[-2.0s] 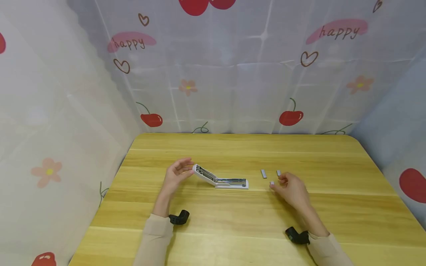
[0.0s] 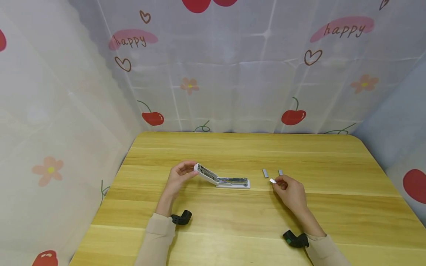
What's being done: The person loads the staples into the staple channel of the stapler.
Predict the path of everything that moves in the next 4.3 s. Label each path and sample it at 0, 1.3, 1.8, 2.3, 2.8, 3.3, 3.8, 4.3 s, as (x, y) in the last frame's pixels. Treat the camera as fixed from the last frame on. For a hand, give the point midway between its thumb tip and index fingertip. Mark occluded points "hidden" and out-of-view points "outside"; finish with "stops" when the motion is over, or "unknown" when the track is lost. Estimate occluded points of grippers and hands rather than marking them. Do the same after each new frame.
short silver staple strip: (273, 181) (262, 175) (245, 175) (239, 177) (234, 179) (234, 180) (234, 180) (230, 180)
right hand: (276, 183) (265, 176) (248, 176) (241, 177) (237, 179) (237, 180) (237, 180) (233, 180)

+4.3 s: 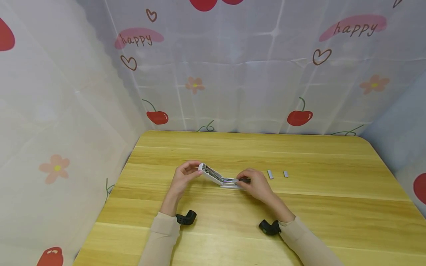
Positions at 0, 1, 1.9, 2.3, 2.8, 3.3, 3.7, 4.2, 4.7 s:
right hand: (238, 181) (234, 180) (278, 169) (288, 168) (288, 174) stops

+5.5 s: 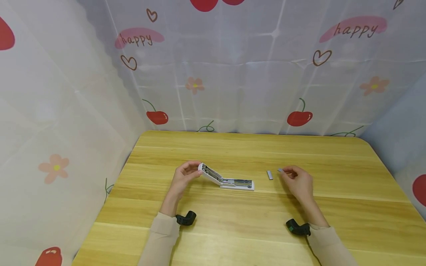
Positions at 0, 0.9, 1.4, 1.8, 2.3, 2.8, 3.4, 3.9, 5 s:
short silver staple strip: (281, 171) (261, 170) (254, 172) (247, 175) (240, 179) (238, 180) (237, 181) (236, 181) hidden
right hand: (285, 171) (265, 172) (258, 173) (250, 176) (243, 180) (242, 181) (240, 182) (239, 182) (270, 169)

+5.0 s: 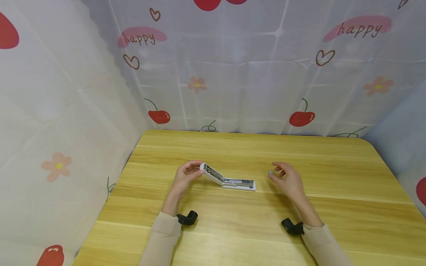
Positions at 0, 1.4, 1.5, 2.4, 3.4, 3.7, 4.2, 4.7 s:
right hand: (272, 169) (274, 176) (273, 176) (275, 178) (277, 176) (277, 175) (275, 173) (272, 174)

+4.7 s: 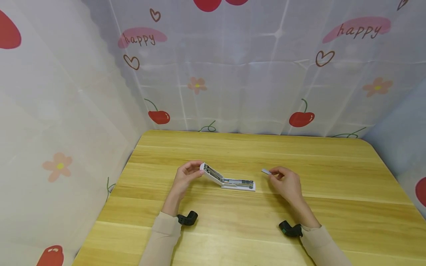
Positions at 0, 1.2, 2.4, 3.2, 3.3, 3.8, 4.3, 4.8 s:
long silver staple strip: (266, 172) (250, 179) (247, 181) (247, 181) (247, 181) (246, 182) (246, 182) hidden
right hand: (272, 174) (256, 181) (253, 182) (252, 183) stops

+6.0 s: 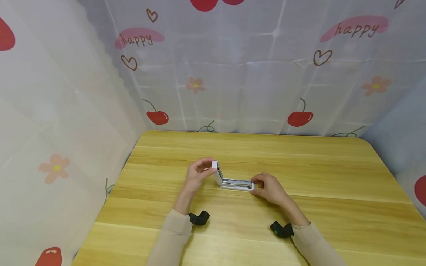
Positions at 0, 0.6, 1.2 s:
left hand: (217, 166) (238, 168) (254, 178)

